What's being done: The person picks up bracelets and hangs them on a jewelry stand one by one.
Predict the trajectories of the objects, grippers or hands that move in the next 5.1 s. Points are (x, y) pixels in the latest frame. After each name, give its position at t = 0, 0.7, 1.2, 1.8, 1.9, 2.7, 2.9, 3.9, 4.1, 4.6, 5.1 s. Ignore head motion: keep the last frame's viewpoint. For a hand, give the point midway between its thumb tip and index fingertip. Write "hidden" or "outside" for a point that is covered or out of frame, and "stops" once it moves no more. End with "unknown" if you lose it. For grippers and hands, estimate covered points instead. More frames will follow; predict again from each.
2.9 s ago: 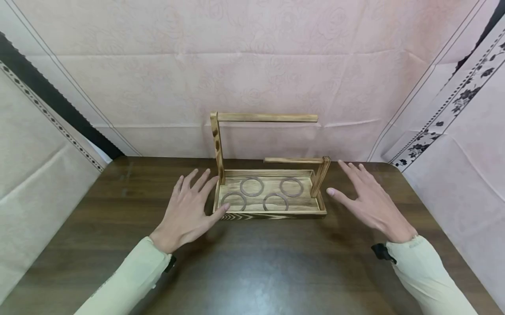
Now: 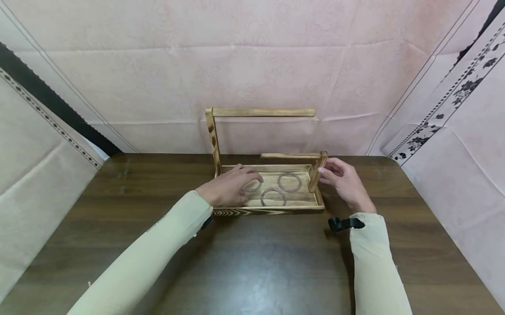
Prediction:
left hand: (253, 191) (270, 196) (274, 199) (281, 204) (282, 205) (278, 203) (276, 203) (275, 200) (277, 198) (278, 195) (277, 193)

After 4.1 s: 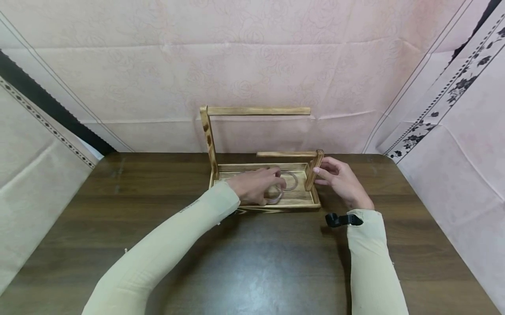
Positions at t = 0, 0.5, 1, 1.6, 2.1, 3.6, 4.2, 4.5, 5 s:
translucent pale purple bangle: (271, 194) (271, 193) (268, 192) (265, 192) (263, 186) (257, 175) (258, 172) (260, 170) (263, 167)
left hand: (273, 197) (274, 194) (273, 192) (271, 191) (271, 187) (260, 176) (262, 172) (264, 170) (267, 167)

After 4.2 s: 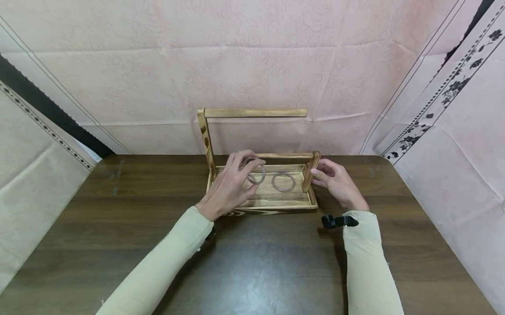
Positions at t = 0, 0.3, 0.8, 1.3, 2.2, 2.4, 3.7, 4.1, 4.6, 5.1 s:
translucent pale purple bangle: (255, 173) (257, 171) (260, 168) (262, 167) (269, 166) (270, 166) (277, 166) (280, 166) (285, 165) (288, 165)
left hand: (259, 174) (261, 171) (264, 169) (266, 167) (273, 168) (274, 168) (282, 167) (284, 167) (288, 168) (292, 167)

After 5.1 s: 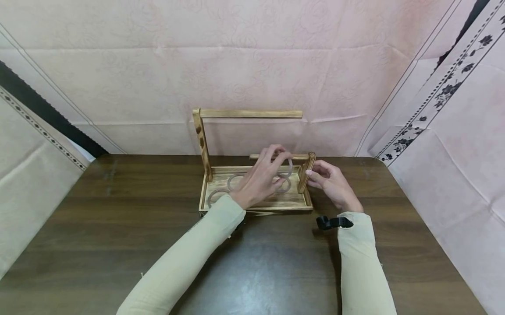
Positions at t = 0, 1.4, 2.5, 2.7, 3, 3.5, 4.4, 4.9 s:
left hand: (287, 168) (296, 166) (295, 166) (293, 168) (288, 174) (282, 182) (280, 188) (279, 188)

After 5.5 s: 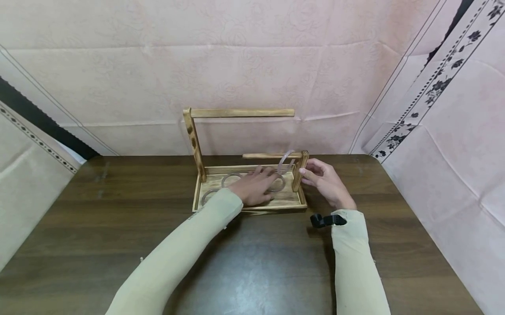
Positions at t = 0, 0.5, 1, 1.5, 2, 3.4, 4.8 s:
translucent pale purple bangle: (274, 182) (274, 182) (274, 182) (274, 183) (273, 184) (264, 186) (255, 186)
left hand: (278, 185) (281, 185) (278, 191) (280, 190) (274, 193) (271, 192) (263, 190)

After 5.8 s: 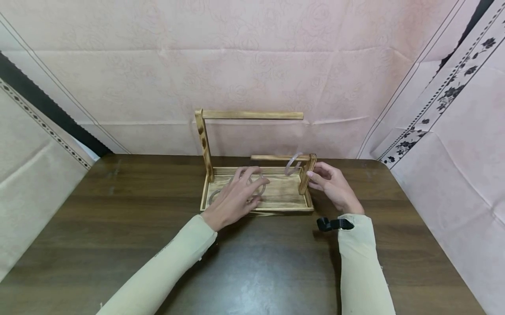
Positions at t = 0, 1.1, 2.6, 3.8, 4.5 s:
translucent pale purple bangle: (255, 186) (254, 184) (252, 170) (259, 165) (265, 165)
left hand: (263, 189) (261, 189) (257, 176) (264, 169) (269, 169)

